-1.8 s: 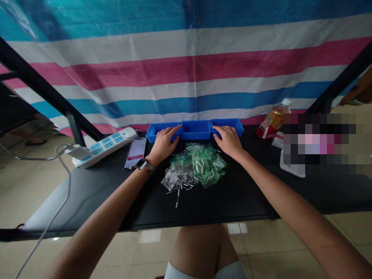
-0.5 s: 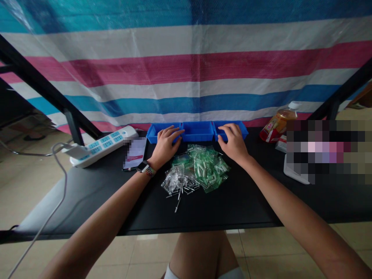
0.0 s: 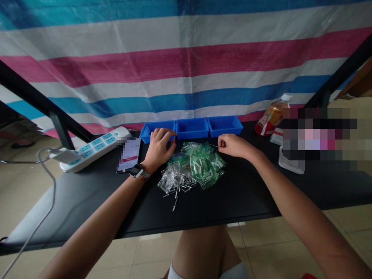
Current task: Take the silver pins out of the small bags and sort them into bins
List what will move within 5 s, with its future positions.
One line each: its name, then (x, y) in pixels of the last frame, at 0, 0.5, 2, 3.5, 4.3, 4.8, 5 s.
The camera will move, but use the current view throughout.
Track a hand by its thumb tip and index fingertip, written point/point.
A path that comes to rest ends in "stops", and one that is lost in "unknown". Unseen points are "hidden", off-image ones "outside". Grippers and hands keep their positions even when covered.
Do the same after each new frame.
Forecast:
silver pin: (214, 146) (197, 146) (194, 149) (195, 129) stops
small clear plastic bag: hidden hidden hidden (197, 138) (191, 143) stops
left hand: (175, 140)/(179, 137) (189, 151)/(188, 148) (191, 151)/(188, 150) (191, 150)/(190, 151) (188, 144)/(184, 153) (188, 146)/(189, 146) (188, 144)/(189, 144)
right hand: (221, 148)/(221, 149) (202, 149)/(205, 148) (198, 148)/(202, 149) (202, 137)/(205, 138) (195, 146)/(199, 145) (198, 148)/(192, 149) (196, 146)/(194, 139)

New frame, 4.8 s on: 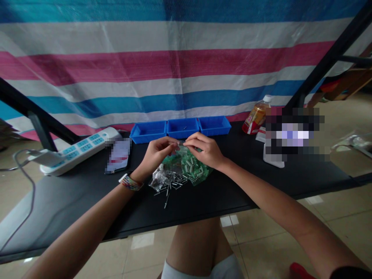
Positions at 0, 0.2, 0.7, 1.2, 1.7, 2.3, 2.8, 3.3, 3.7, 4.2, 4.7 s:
small clear plastic bag: (181, 145) (180, 143) (176, 138) (147, 132) hidden hidden hidden hidden hidden hidden hidden
small green bag of pins: hidden hidden hidden hidden (192, 161) (182, 143) (182, 146) (182, 143) (192, 132) (201, 129) (210, 127)
left hand: (178, 144)/(180, 145) (177, 143)/(179, 143) (171, 138)/(169, 136) (147, 129)/(146, 127) (159, 135)/(160, 135) (182, 148)/(176, 148) (176, 141)/(175, 159) (179, 144)/(179, 147) (180, 146)/(183, 141) (177, 147)/(179, 146) (178, 149)/(180, 148)
right hand: (187, 147)/(182, 148) (186, 144)/(184, 138) (189, 142)/(187, 139) (191, 149)/(190, 150) (188, 159)/(192, 158) (187, 145)/(191, 139) (185, 148)/(189, 148) (192, 142)/(185, 136) (199, 132)/(199, 131) (211, 131)/(208, 132) (198, 151)/(194, 145)

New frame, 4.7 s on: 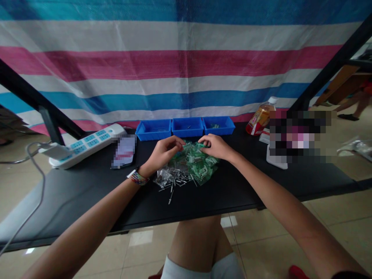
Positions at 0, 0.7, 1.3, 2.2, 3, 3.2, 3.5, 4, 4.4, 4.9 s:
small green bag of pins: (198, 147) (188, 144) (188, 148) (212, 121) (216, 126) stops
left hand: (183, 146)/(186, 146) (189, 146)/(187, 149) (182, 138)/(184, 157) (190, 155)/(193, 150) (188, 152)/(191, 148) (186, 149)/(187, 144) (189, 148)/(183, 143) (183, 139)/(181, 152) (186, 145)/(185, 146) (186, 143)/(185, 144)
right hand: (202, 150)/(199, 144) (194, 145)/(198, 139) (190, 149)/(192, 148) (214, 124)/(213, 122) (196, 148)/(196, 148) (194, 152)/(190, 145) (194, 147)/(191, 138) (192, 144)/(191, 144) (197, 146)/(188, 146) (192, 143)/(193, 140)

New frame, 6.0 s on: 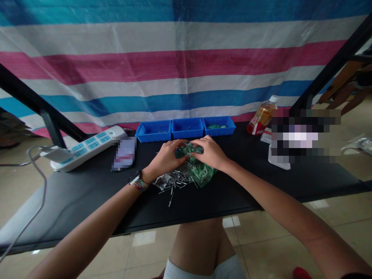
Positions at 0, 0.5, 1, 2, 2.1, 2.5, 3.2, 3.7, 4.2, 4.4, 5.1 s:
small green bag of pins: (188, 150) (185, 147) (188, 147) (219, 117) (226, 112) (212, 126) hidden hidden hidden hidden hidden
small green bag of pins: hidden hidden hidden hidden hidden hidden (200, 137) (188, 143) (188, 147) (190, 143) (234, 106)
left hand: (188, 157)/(189, 143) (189, 153)/(187, 139) (182, 141)/(182, 153) (187, 150)/(187, 150) (188, 152)/(190, 151) (188, 156)/(192, 155) (188, 153)/(190, 149) (189, 148)/(183, 152) (183, 139)/(185, 154) (187, 144)/(185, 149) (181, 145)/(183, 145)
right hand: (191, 154)/(188, 146) (188, 151)/(188, 146) (193, 145)/(190, 147) (219, 120)/(216, 117) (223, 119)/(220, 113) (209, 133)/(208, 135) (203, 134)/(204, 129) (189, 149)/(191, 146) (191, 148)/(190, 147) (195, 144)/(189, 133) (231, 113)/(229, 107)

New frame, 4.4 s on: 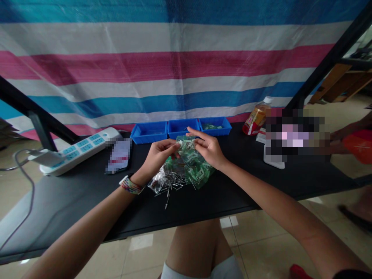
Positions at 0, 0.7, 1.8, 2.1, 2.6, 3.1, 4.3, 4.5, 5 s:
small green bag of pins: (186, 144) (230, 107) (212, 126) stops
silver pin: hidden hidden (194, 142) (184, 148) (186, 148) (186, 147) hidden hidden hidden
silver pin: hidden (209, 149) hidden hidden hidden hidden (208, 151) (207, 150) (196, 148)
left hand: (182, 145)/(181, 150) (178, 146)/(180, 146) (177, 144)/(179, 149) (183, 148)/(179, 159) (184, 149)/(180, 149) (182, 147)/(179, 154) (178, 145)/(178, 146) (179, 146)/(179, 146) (184, 150)/(185, 149)
right hand: (191, 145)/(185, 134) (227, 114)/(225, 108) (199, 144)/(200, 143) (187, 154)/(189, 151) (189, 148)/(193, 147) (189, 148)/(193, 145) (211, 152)/(207, 150) (211, 152)/(208, 152) (204, 150)/(204, 148)

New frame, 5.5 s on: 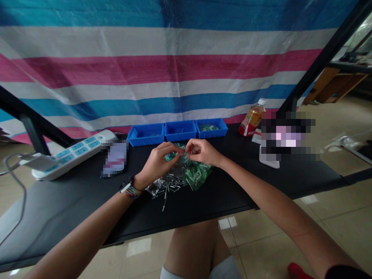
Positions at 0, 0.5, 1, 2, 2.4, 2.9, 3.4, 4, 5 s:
silver pin: (185, 153) (182, 149) (183, 149) (184, 149) (186, 129) hidden hidden hidden hidden
small clear plastic bag: hidden hidden hidden hidden hidden (183, 155) (184, 148) (180, 148) (156, 132)
left hand: (183, 155)/(184, 155) (183, 152)/(179, 151) (183, 152)/(178, 150) (180, 150)/(176, 150) (174, 148)/(175, 144) (179, 155)/(181, 153) (180, 153)/(180, 151) (179, 147)/(175, 156) (158, 135)/(155, 137)
right hand: (186, 158)/(188, 152) (183, 150)/(183, 143) (182, 151)/(187, 150) (187, 146)/(190, 146) (190, 134)/(191, 133) (186, 153)/(186, 152) (186, 144)/(189, 145) (182, 148)/(185, 145) (192, 146)/(182, 144)

